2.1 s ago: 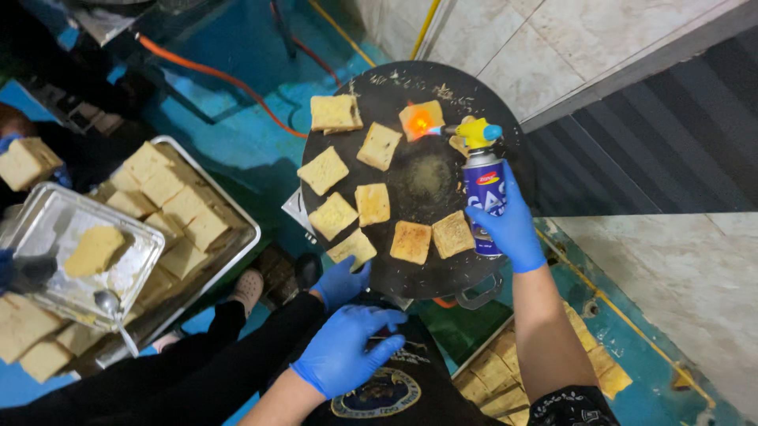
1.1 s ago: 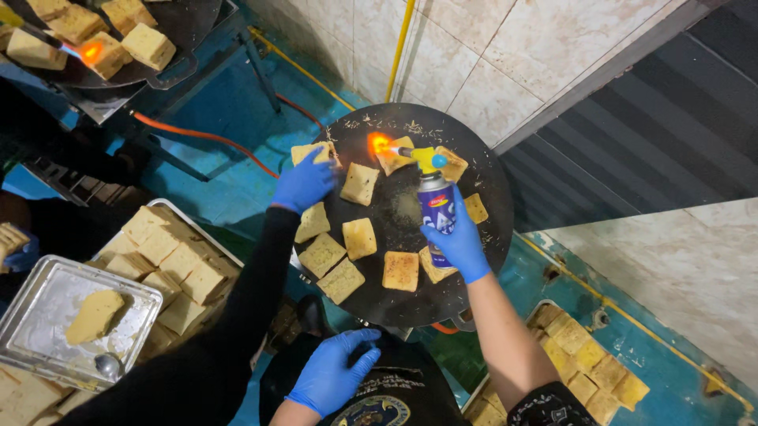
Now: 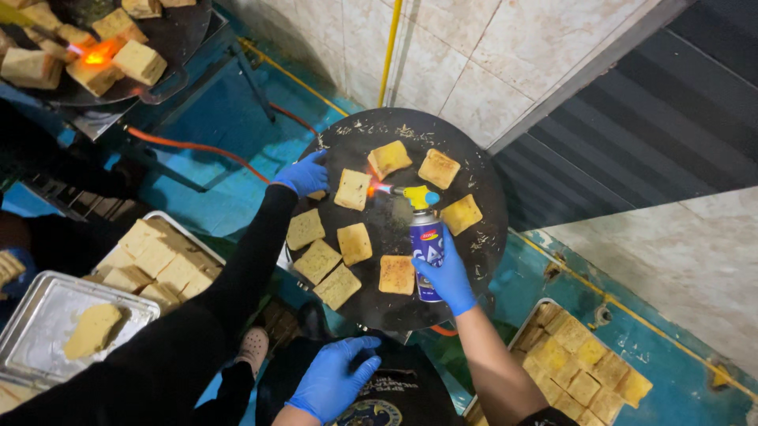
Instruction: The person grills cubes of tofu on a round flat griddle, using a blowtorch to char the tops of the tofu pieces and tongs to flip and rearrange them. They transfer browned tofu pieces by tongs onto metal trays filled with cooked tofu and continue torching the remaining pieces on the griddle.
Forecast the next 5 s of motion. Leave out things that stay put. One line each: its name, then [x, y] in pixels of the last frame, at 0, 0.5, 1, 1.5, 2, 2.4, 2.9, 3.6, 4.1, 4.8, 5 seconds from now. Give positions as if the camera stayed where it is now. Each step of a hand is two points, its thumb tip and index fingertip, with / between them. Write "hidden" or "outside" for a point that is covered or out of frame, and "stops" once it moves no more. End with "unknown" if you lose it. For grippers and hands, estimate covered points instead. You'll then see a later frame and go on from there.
blue gas blowtorch with yellow head: [426, 245] [418, 232] [414, 243] [401, 228] [393, 217] [386, 250] [396, 286] [406, 299] [418, 307] [403, 323] [391, 337]
left hand: [378, 362]/[377, 341] [377, 359]/[376, 342] [371, 353]/[371, 334] [366, 353]/[367, 335] [360, 355]/[361, 337] [357, 359]/[359, 344] [362, 367]/[362, 351] [380, 377]/[380, 357] [392, 378]/[392, 359] [375, 371]/[374, 354] [372, 372]/[375, 346]
right hand: [415, 262]/[441, 223] [409, 252]/[427, 204] [409, 265]/[422, 215] [393, 250]/[408, 198] [387, 239]/[400, 186] [385, 274]/[393, 218] [396, 309]/[404, 251] [405, 322]/[413, 263] [416, 330]/[428, 272] [397, 345]/[417, 285] [386, 364]/[413, 305]

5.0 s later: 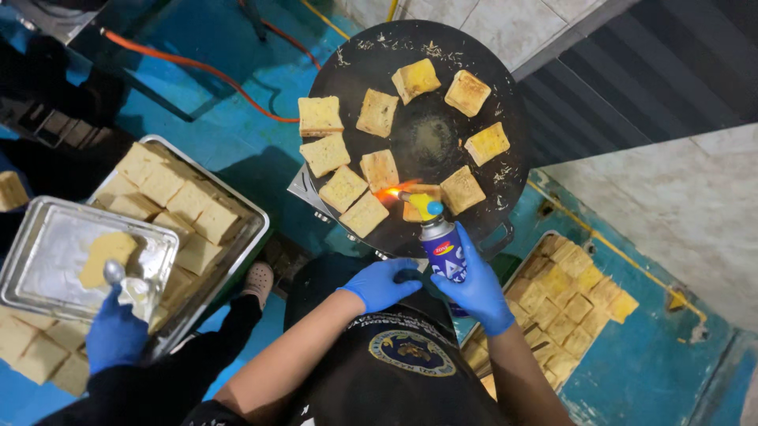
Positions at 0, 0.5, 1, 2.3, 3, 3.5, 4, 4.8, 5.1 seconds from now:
blue gas blowtorch with yellow head: [443, 252] [421, 258] [412, 291] outside outside stops
metal tongs: [528, 351] [528, 351] [528, 351] [528, 351] [528, 351] [510, 350] [496, 318] [425, 242] [421, 228]
browned tofu cube: [417, 204] [417, 204] [417, 204] [417, 204] [417, 204] [417, 204] [417, 204] [423, 189] [423, 191]
left hand: [418, 286]/[415, 265] [421, 275]/[422, 248] [419, 321]/[418, 287] outside [378, 380]/[370, 365] [330, 346]/[323, 334] [390, 222]/[391, 215] [420, 186]/[413, 179] [421, 184]/[412, 180]
right hand: [434, 278]/[459, 224] [401, 279]/[442, 238] [408, 334]/[433, 303] outside outside [490, 359]/[498, 359] [493, 328]/[476, 342] [431, 264]/[432, 272] [427, 248]/[422, 255]

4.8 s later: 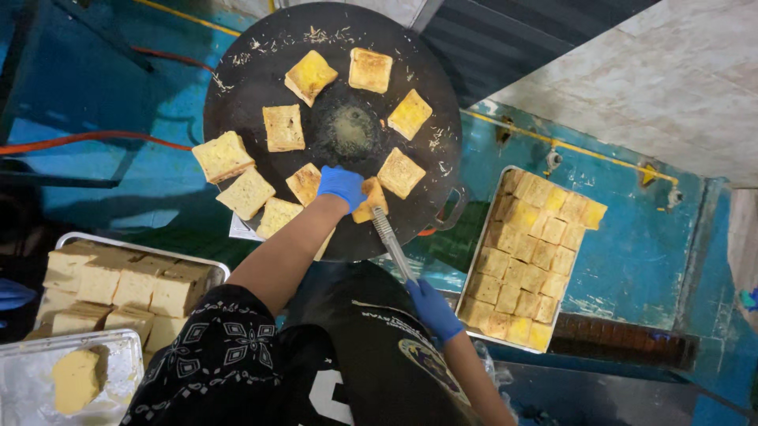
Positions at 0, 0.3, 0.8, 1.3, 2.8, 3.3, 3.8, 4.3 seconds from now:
metal tongs: [394, 248] [382, 238] [378, 232] [448, 307] [481, 329] [495, 348] [547, 269] [540, 277]
browned tofu cube: [370, 201] [369, 203] [376, 213] [469, 282] [511, 306] [517, 325] [560, 245] [551, 232]
left hand: [367, 195]/[358, 189] [367, 193]/[357, 190] [427, 209]/[424, 209] [458, 242]/[455, 245] [444, 280]/[444, 281] [444, 299]/[445, 294] [460, 309]/[460, 301] [481, 315]/[481, 308]
right hand: [406, 276]/[411, 279] [396, 262]/[395, 266] [396, 268]/[395, 266] [448, 348]/[437, 340] [478, 373]/[467, 368] [502, 369]/[487, 367] [561, 285]/[545, 287] [556, 291]/[542, 292]

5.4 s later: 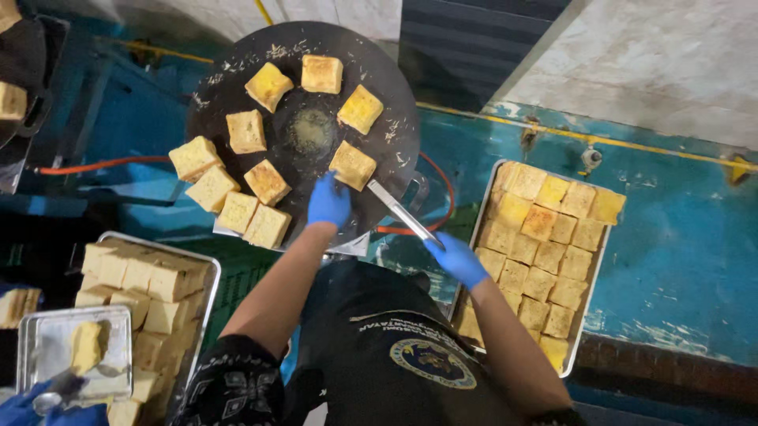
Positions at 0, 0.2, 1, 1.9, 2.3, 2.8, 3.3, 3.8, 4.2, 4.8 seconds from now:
metal tongs: [403, 214] [392, 196] [427, 215] [551, 267] [572, 274] [575, 238] [390, 134] [368, 132] [442, 197] [526, 316]
browned tofu cube: [352, 166] [349, 164] [419, 181] [567, 238] [561, 231] stops
yellow-topped tofu cube: [360, 109] [360, 109] [360, 109] [360, 109] [360, 109] [360, 109] [360, 109] [344, 101] [428, 150] [537, 278]
left hand: [348, 177]/[337, 155] [337, 169]/[326, 137] [361, 189]/[363, 177] [426, 272]/[430, 264] [429, 278]/[432, 270] [415, 267]/[419, 261] [339, 234]/[345, 225] [319, 232]/[325, 225] [370, 257]/[377, 251] [438, 304]/[442, 299]
right hand: [417, 234]/[423, 229] [402, 209]/[414, 222] [427, 237]/[425, 247] [546, 268]/[534, 273] [564, 275]/[554, 278] [560, 248]/[548, 264] [400, 149]/[404, 160] [377, 149]/[380, 155] [446, 223]/[452, 215] [524, 328]/[529, 331]

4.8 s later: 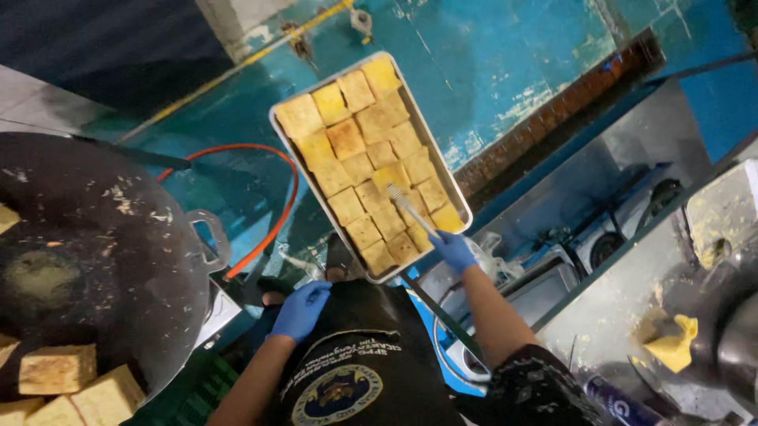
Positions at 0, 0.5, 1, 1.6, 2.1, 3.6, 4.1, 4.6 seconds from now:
metal tongs: [413, 214] [465, 202] [455, 224] [458, 171] [451, 107] [442, 100] [405, 134] [207, 217]
yellow-topped tofu cube: [391, 181] [397, 177] [403, 177] [420, 131] [412, 91] [403, 98] stops
left hand: [335, 287]/[336, 277] [393, 196]/[392, 182] [409, 182]/[399, 164] [433, 119]/[416, 115] [416, 73]/[394, 69] [427, 91]/[401, 70] [365, 258]/[362, 259] [236, 291]/[235, 283]
right hand: [418, 228]/[426, 221] [474, 218]/[476, 219] [457, 238]/[454, 241] [456, 180]/[454, 189] [446, 117]/[443, 126] [437, 119]/[443, 120] [410, 164]/[422, 148] [245, 232]/[257, 235]

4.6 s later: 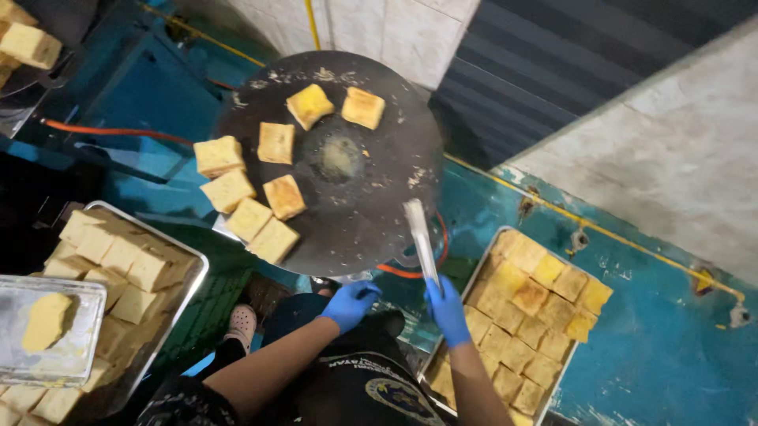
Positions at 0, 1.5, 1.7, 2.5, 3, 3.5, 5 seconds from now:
metal tongs: [422, 243] [385, 161] [377, 155] [428, 259] [473, 350] [472, 361] [318, 160]
browned tofu cube: [362, 108] [347, 127] [345, 129] [428, 226] [484, 323] [488, 307] [488, 307]
left hand: [379, 293]/[383, 288] [323, 283]/[330, 277] [316, 263]/[325, 259] [324, 297]/[334, 295] [406, 349]/[412, 347] [405, 350]/[411, 347] [288, 227]/[297, 226]
right hand: [427, 276]/[426, 283] [397, 183]/[401, 183] [388, 175]/[393, 184] [426, 289]/[430, 283] [469, 365]/[463, 366] [465, 373]/[453, 375] [327, 182]/[329, 195]

